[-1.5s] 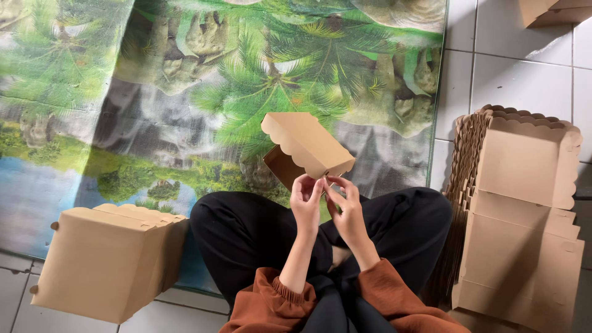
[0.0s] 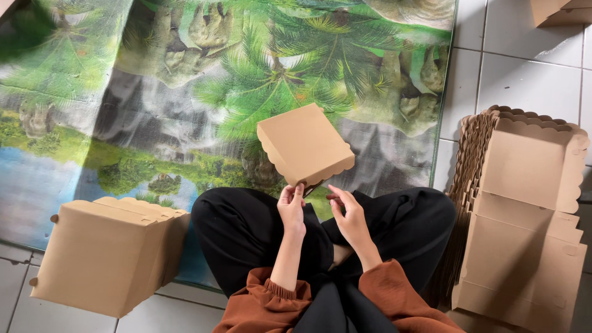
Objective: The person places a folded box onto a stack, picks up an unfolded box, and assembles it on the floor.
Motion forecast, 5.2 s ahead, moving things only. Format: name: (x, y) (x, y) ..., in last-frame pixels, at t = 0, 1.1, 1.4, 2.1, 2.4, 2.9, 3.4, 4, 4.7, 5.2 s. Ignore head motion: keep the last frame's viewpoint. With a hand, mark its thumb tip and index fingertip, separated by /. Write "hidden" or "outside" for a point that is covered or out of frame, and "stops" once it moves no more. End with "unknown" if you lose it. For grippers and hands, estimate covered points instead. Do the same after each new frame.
folded brown cardboard box: (305, 145) (310, 153) (313, 150) (319, 154) (320, 155) (322, 153) (321, 142) (319, 133) stops
left hand: (301, 184)/(299, 187) (265, 138)/(256, 140) (275, 143)/(267, 140) (285, 147)/(277, 148) (286, 149)/(278, 151) (285, 147)/(278, 146) (283, 150)/(277, 152) (296, 144)/(284, 124) (297, 111)/(291, 92) (312, 169)/(300, 126)
right hand: (332, 201)/(327, 185) (322, 201)/(330, 196) (320, 184)/(330, 186) (325, 187)/(341, 185) (323, 188)/(336, 186) (315, 201)/(337, 184) (330, 184)/(358, 163) (347, 140)/(361, 125) (348, 113)/(356, 98) (311, 171)/(332, 142)

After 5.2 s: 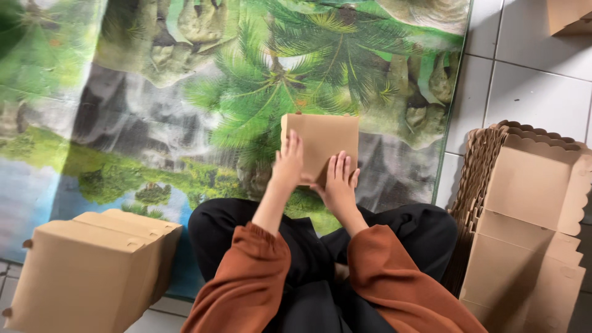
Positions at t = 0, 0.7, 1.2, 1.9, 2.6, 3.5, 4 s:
folded brown cardboard box: (320, 148) (322, 151) (320, 151) (322, 146) (328, 154) (232, 183) (10, 326)
left hand: (311, 185)/(301, 138) (303, 172)/(311, 156) (282, 190)/(288, 156) (283, 183)/(283, 151) (307, 181)/(294, 168) (213, 245)/(215, 239) outside
right hand: (311, 188)/(334, 158) (335, 179)/(325, 164) (357, 183)/(349, 161) (359, 183)/(352, 158) (363, 173)/(364, 175) (299, 185)/(319, 174) (112, 271)/(114, 263)

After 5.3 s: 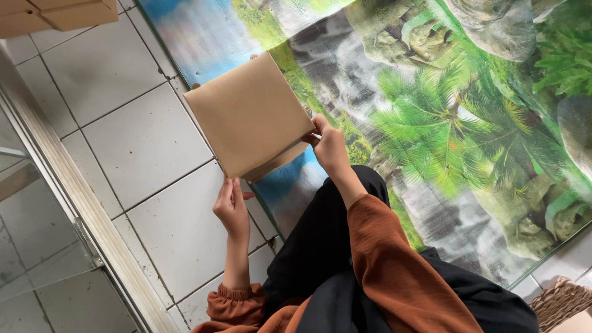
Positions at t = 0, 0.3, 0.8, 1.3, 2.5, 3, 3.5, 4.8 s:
unfolded scalloped cardboard box blank: (579, 327) (579, 327) (579, 327) (579, 327) (579, 327) (579, 327) outside outside
left hand: (235, 184)/(228, 174) (231, 180)/(221, 167) (278, 223)/(266, 212) (437, 250)/(433, 249) outside outside outside outside
right hand: (302, 137)/(309, 133) (299, 139)/(306, 131) (378, 162)/(374, 149) outside outside outside outside outside

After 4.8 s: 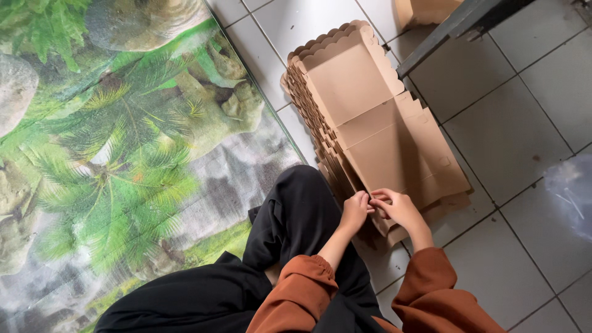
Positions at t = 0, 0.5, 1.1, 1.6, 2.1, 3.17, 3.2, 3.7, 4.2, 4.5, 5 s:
unfolded scalloped cardboard box blank: (375, 127) (374, 119) (352, 118) (323, 149) (290, 167) (111, 194) (109, 193) (135, 205) (130, 213) (133, 220) (121, 221)
left hand: (367, 194)/(372, 199) (366, 194)/(367, 198) (362, 197)/(361, 197) (317, 178)/(336, 171) (258, 219)/(252, 203) (140, 248)/(118, 235) (137, 248)/(116, 235) (172, 233)/(161, 227) (193, 243)/(191, 238) (206, 252)/(189, 251) (204, 255)/(195, 249)
right hand: (371, 202)/(372, 196) (386, 193)/(383, 183) (401, 172)/(403, 163) (328, 216)/(327, 200) (329, 207)/(324, 196) (211, 180)/(194, 159) (210, 180)/(192, 159) (219, 188)/(220, 170) (213, 228)/(199, 230) (228, 258)/(204, 248) (217, 248)/(207, 236)

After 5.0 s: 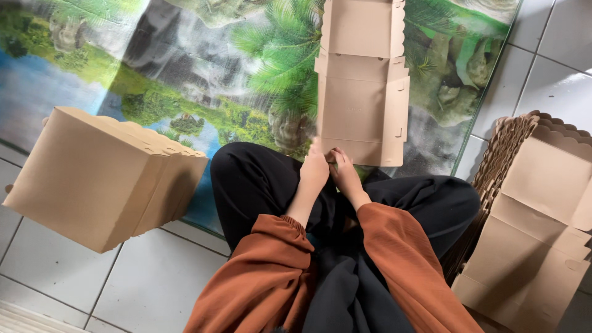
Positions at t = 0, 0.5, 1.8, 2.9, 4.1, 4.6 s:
left hand: (320, 159)/(318, 148) (330, 166)/(331, 149) (329, 173)/(326, 161) stops
right hand: (328, 165)/(332, 151) (347, 167)/(339, 141) (327, 169)/(322, 154) (324, 160)/(321, 139) (352, 151)/(344, 134) (380, 175)/(374, 153)

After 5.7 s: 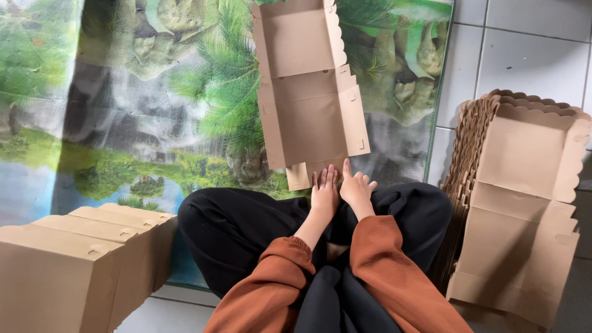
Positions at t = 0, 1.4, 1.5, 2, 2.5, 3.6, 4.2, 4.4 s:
left hand: (333, 187)/(336, 170) (308, 195)/(293, 163) (309, 197)/(292, 162) (308, 188)/(296, 161) (301, 169)/(301, 169) (318, 180)/(320, 163) (295, 184)/(292, 164) (286, 185)/(282, 165)
right hand: (350, 182)/(347, 161) (325, 189)/(316, 188) (328, 185)/(319, 175) (344, 181)/(332, 157) (353, 163)/(339, 159) (334, 188)/(319, 161) (350, 175)/(344, 143) (359, 169)/(356, 138)

